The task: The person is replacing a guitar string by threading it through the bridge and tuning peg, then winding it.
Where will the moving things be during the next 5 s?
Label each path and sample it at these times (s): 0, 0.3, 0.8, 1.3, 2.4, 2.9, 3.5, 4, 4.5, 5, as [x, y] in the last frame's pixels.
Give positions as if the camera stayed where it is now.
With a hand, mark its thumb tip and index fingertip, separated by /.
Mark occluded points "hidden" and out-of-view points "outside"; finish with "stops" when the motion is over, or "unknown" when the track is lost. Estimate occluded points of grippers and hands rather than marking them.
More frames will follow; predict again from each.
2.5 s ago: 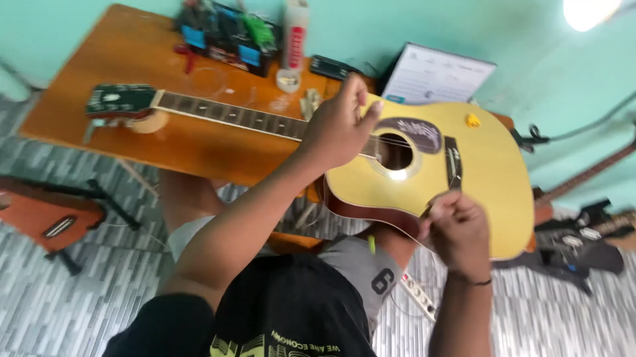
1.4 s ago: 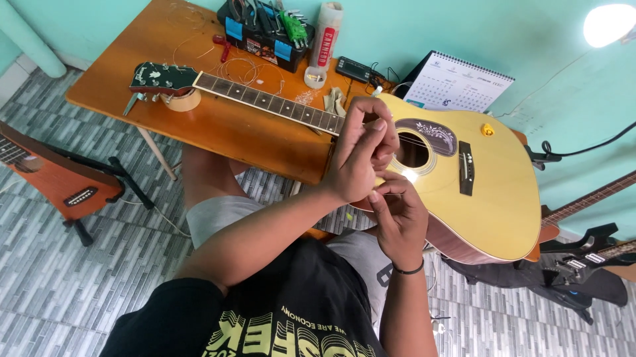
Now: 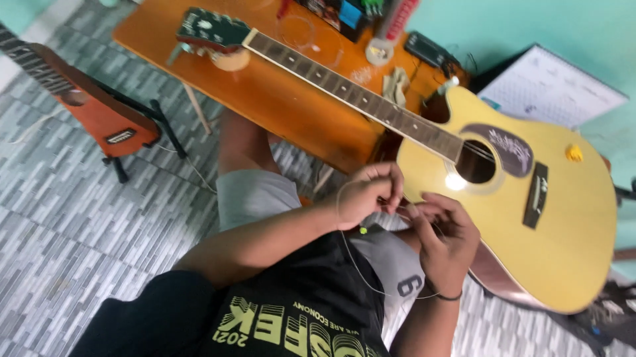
guitar string with green tag: [354, 263] [339, 258] [403, 213] [410, 234] [385, 167] [433, 166] [393, 192] [396, 189] [402, 197] [412, 197]
left hand: [394, 193]/[397, 193] [396, 198]/[404, 192] [395, 174]/[386, 176] [382, 222]/[399, 217] [296, 51]/[317, 49] [348, 171]/[384, 130] [386, 173]/[395, 179] [385, 172]/[398, 172] [382, 202]/[401, 199] [395, 178]/[398, 165]
right hand: [411, 210]/[423, 196] [405, 218]/[422, 208] [413, 220]/[438, 216] [409, 221]/[430, 218] [484, 223]/[461, 251] [449, 164]/[445, 205] [400, 193]/[404, 228] [404, 195]/[403, 225] [408, 191]/[407, 230] [432, 213]/[424, 224]

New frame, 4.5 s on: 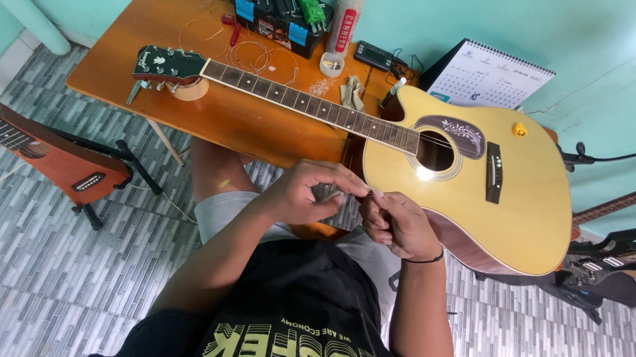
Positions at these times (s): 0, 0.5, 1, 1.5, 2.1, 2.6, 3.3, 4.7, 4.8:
guitar string with green tag: [368, 191] [376, 190] [388, 196] [393, 198] [387, 206] [397, 208] [398, 226] [401, 206] [401, 208]
left hand: [348, 199]/[364, 193] [356, 175]/[358, 163] [368, 188]/[359, 185] [366, 186]/[356, 184] [362, 187]/[354, 187] [366, 204]/[357, 202] [368, 195]/[362, 204] [391, 217]/[368, 190] [393, 222]/[369, 193]
right hand: [373, 186]/[379, 222] [398, 202]/[393, 213] [413, 203]/[406, 219] [419, 199]/[416, 216] [471, 200]/[438, 212] [429, 203]/[443, 193] [420, 198]/[433, 174] [426, 197]/[432, 189] [420, 193]/[430, 181]

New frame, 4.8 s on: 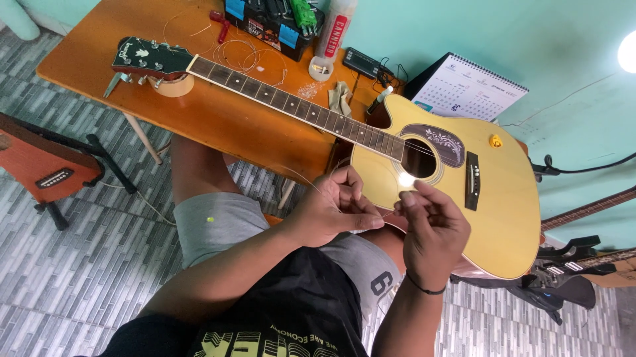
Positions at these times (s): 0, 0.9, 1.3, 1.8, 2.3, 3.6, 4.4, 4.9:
left hand: [383, 226]/[361, 197] [379, 218]/[359, 192] [366, 206]/[362, 193] [368, 191]/[375, 189] [374, 194]/[379, 190] [368, 194]/[373, 189] [379, 201]/[381, 195] [386, 226]/[390, 221]
right hand: [408, 199]/[418, 187] [386, 200]/[398, 198] [453, 198]/[454, 196] [464, 203]/[460, 192] [417, 222]/[422, 217] [451, 246]/[455, 237] [404, 198]/[412, 198] [404, 226]/[419, 200]

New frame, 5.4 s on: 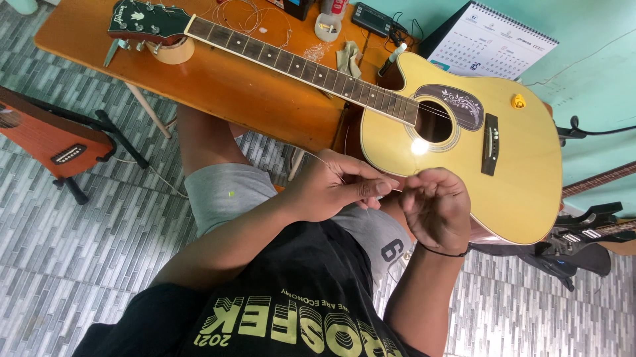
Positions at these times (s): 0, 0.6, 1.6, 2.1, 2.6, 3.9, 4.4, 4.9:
guitar string with green tag: [397, 191] [396, 179] [405, 180] [400, 177] [397, 181] [407, 177] [403, 185] [395, 201]
left hand: [389, 189]/[392, 186] [360, 140]/[367, 140] [383, 179]/[388, 170] [379, 175]/[384, 171] [369, 149]/[373, 151] [382, 179]/[387, 170] [370, 162]/[375, 169] [368, 158]/[370, 176]
right hand: [446, 199]/[424, 176] [451, 170]/[474, 158] [426, 168]/[452, 167] [430, 177]/[430, 168] [447, 168]/[486, 161] [431, 182]/[441, 177] [459, 177]/[486, 164] [418, 191]/[431, 194]

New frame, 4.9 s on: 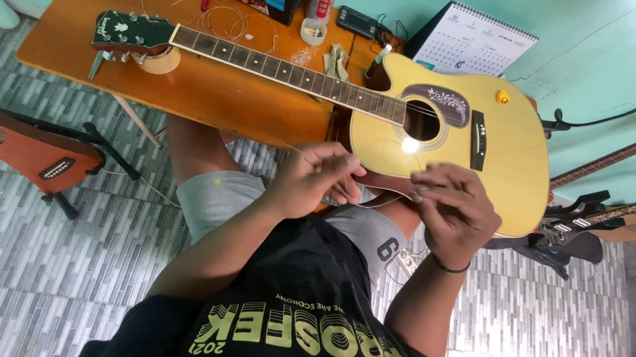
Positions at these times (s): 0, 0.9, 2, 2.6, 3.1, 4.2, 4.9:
guitar string with green tag: [386, 200] [382, 202] [379, 196] [364, 152] [357, 193] [355, 196] [371, 184]
left hand: [357, 159]/[360, 176] [363, 189]/[370, 190] [339, 154]/[357, 159] [332, 151]/[336, 146] [339, 184]/[361, 174] [343, 189]/[357, 182] [366, 182]/[367, 171]
right hand: [408, 188]/[421, 191] [419, 211]/[430, 189] [429, 174]/[436, 160] [404, 175]/[411, 163] [388, 173]/[391, 161] [385, 173]/[393, 165] [387, 168]/[395, 161]

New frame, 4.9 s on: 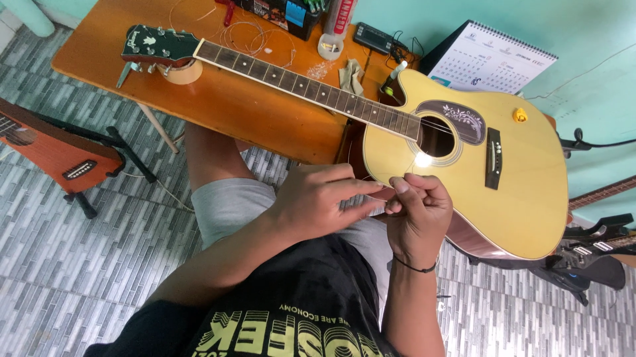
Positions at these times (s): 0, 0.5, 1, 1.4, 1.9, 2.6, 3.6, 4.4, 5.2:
guitar string with green tag: [383, 201] [387, 215] [373, 198] [378, 205] [375, 195] [377, 194] [370, 191] [368, 194] [361, 176]
left hand: [378, 200]/[380, 189] [363, 227]/[366, 221] [335, 181]/[340, 199] [364, 212]/[360, 229] [363, 193]/[367, 179] [369, 190]/[340, 196] [365, 199]/[358, 190] [363, 176]/[362, 173] [331, 162]/[333, 161]
right hand: [399, 185]/[408, 178] [424, 169]/[430, 166] [417, 168]/[424, 167] [379, 176]/[388, 171] [388, 181]/[398, 177] [390, 180]/[399, 177] [389, 179]/[390, 172] [392, 176]/[392, 175] [388, 183]/[391, 175]

